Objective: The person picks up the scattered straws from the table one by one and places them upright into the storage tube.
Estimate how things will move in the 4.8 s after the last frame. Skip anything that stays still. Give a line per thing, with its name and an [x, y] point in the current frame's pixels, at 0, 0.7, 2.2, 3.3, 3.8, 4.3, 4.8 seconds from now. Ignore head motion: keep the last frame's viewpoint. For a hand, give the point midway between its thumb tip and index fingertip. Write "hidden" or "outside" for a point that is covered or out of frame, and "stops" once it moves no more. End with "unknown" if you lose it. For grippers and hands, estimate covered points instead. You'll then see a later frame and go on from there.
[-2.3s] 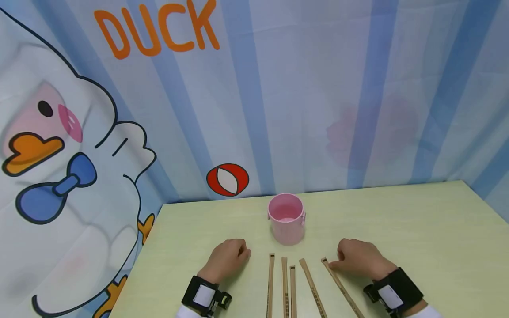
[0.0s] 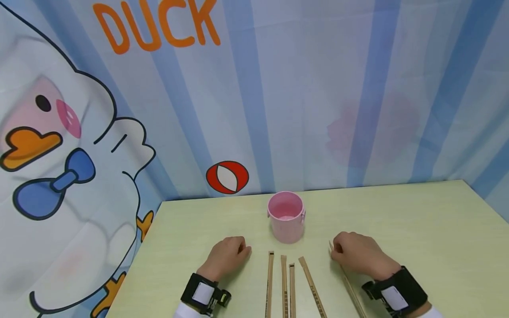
brown paper-wrapped straw: [348, 283] [345, 264] [319, 170] [303, 187] [301, 190] stops
right hand: [332, 246] [329, 220] [326, 148] [306, 168] [304, 173] [304, 178] [304, 180]

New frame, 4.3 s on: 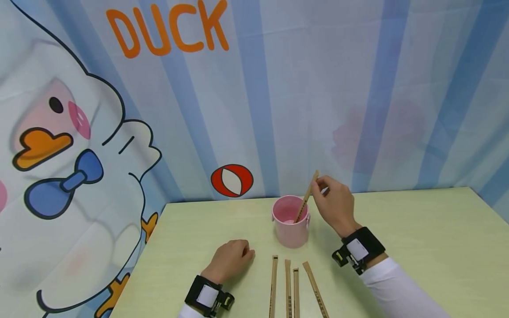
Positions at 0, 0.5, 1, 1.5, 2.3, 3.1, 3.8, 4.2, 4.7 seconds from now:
left hand: [250, 248] [250, 248] [251, 248] [251, 249] [252, 248] [268, 260] [274, 266] [272, 265] [267, 258]
right hand: [309, 182] [309, 184] [317, 199] [330, 232] [339, 252] stops

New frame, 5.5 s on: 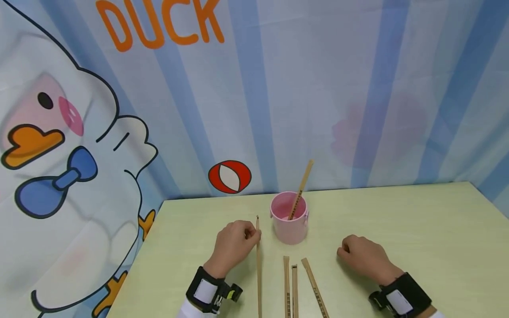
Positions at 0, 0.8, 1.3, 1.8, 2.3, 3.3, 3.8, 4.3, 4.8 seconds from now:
brown paper-wrapped straw: [259, 267] [261, 233] [256, 208] [250, 189] [252, 189] [270, 204] stops
left hand: [258, 231] [251, 199] [244, 184] [238, 173] [241, 175] [255, 190] [255, 195] [257, 213] [260, 238]

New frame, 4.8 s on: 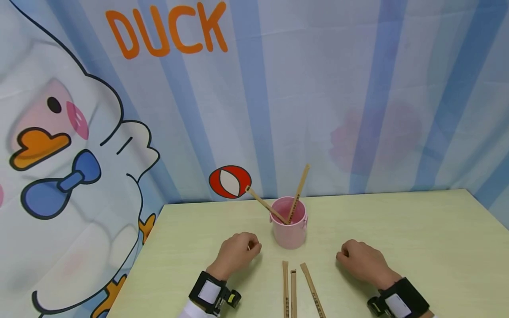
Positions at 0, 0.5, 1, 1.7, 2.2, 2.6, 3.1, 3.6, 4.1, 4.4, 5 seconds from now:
brown paper-wrapped straw: [314, 292] [314, 292] [314, 292] [314, 292] [314, 292] [313, 292] [313, 292] [314, 292] [316, 285] [323, 278] [327, 262]
left hand: [260, 242] [260, 250] stops
right hand: [337, 252] [337, 252] [332, 254] [315, 269] [310, 281] [309, 290] [312, 289] [314, 285] [315, 276] [319, 264] [316, 240]

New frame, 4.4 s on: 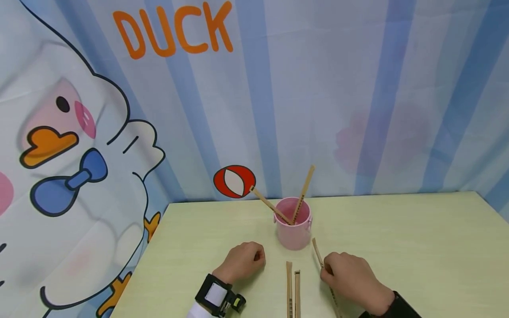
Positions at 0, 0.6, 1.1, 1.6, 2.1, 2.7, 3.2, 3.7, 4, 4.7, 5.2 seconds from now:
brown paper-wrapped straw: [328, 279] [332, 264] [328, 230] [322, 196] [318, 178] [313, 182] [312, 188] [312, 193] stops
right hand: [323, 265] [320, 241] [320, 211] [320, 186] [316, 172] [309, 175] [309, 182] [306, 190] [305, 193] [305, 196] [308, 198]

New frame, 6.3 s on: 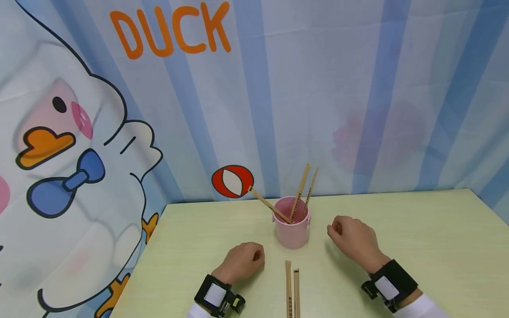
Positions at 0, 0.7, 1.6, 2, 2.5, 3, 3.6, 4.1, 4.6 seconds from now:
brown paper-wrapped straw: [289, 292] [289, 292] [289, 292] [289, 292] [289, 292] [289, 293] [283, 292] [275, 288] [267, 280]
left hand: [262, 253] [262, 253] [266, 255] [277, 263] [283, 270] [282, 272] [277, 271] [272, 265] [262, 253]
right hand: [326, 226] [332, 248] stops

